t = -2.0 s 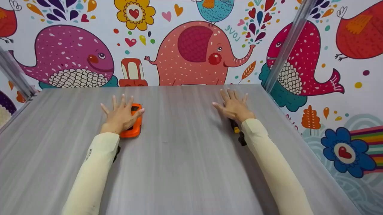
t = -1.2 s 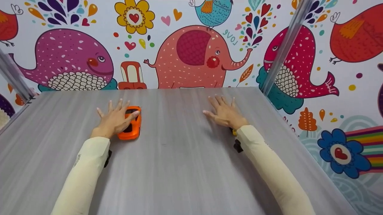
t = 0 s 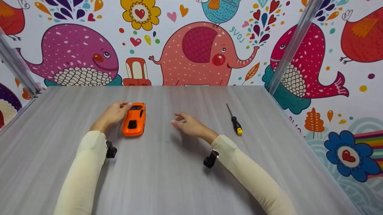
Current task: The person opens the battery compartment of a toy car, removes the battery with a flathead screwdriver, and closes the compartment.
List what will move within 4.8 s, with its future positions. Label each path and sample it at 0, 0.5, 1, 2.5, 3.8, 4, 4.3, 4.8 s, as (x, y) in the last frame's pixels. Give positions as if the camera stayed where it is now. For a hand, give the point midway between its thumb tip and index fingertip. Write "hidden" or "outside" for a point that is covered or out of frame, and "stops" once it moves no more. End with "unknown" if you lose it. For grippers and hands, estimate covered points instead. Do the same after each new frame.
orange toy car: (135, 119) (135, 119) (134, 120) (140, 127) (160, 134) (162, 135) (164, 136) (170, 137)
left hand: (130, 105) (129, 105) (130, 108) (132, 115) (143, 129) (144, 131) (146, 134) (150, 135)
right hand: (172, 121) (157, 125) (145, 128) (149, 133) (179, 129) (183, 128) (186, 133) (188, 134)

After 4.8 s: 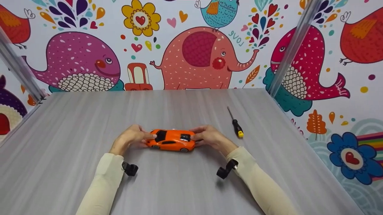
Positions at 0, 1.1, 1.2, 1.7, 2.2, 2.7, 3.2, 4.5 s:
orange toy car: (171, 140) (177, 138) (177, 138) (178, 138) (178, 139) (178, 137) (179, 132) (178, 132)
left hand: (151, 139) (161, 137) (162, 136) (163, 140) (164, 142) (164, 139) (163, 136) (161, 134)
right hand: (189, 138) (196, 134) (195, 134) (194, 140) (195, 141) (196, 138) (196, 133) (197, 130)

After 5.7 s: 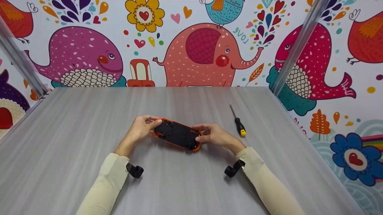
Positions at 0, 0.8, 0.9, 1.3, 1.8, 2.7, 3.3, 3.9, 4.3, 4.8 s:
orange toy car: (178, 134) (182, 135) (183, 135) (183, 132) (184, 125) (183, 123) (181, 124) (182, 126) stops
black battery cover: (179, 134) (183, 134) (183, 135) (184, 132) (185, 125) (183, 122) (181, 123) (182, 126) stops
left hand: (161, 123) (162, 120) (162, 119) (164, 119) (169, 118) (177, 129) (178, 130) (179, 132) stops

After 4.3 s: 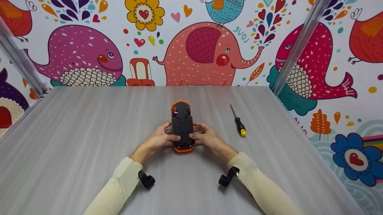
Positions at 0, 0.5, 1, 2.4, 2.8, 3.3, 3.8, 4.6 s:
right hand: (190, 133) (189, 133) (189, 132) (184, 129) (185, 129) (185, 129) (186, 126) (187, 124)

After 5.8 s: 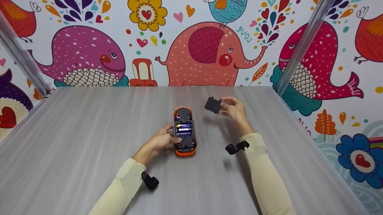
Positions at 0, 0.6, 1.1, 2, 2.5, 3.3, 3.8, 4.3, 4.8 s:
black battery cover: (213, 105) (217, 112) (216, 116) stops
right hand: (221, 105) (224, 112) (224, 115) (224, 109) (231, 108) (239, 119) (240, 127) stops

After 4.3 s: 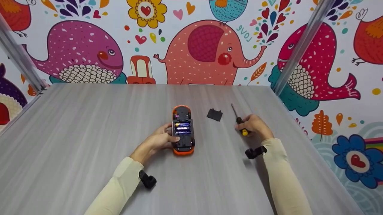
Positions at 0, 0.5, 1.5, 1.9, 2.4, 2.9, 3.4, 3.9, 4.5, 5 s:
black and yellow flathead screwdriver: (239, 120) (239, 117) (226, 104) (224, 101) (224, 97) (224, 103) (219, 106) (215, 109) (212, 110) (209, 111)
right hand: (239, 128) (239, 125) (229, 112) (229, 109) (231, 104) (233, 101) (227, 101) (221, 104) (217, 106) (213, 107)

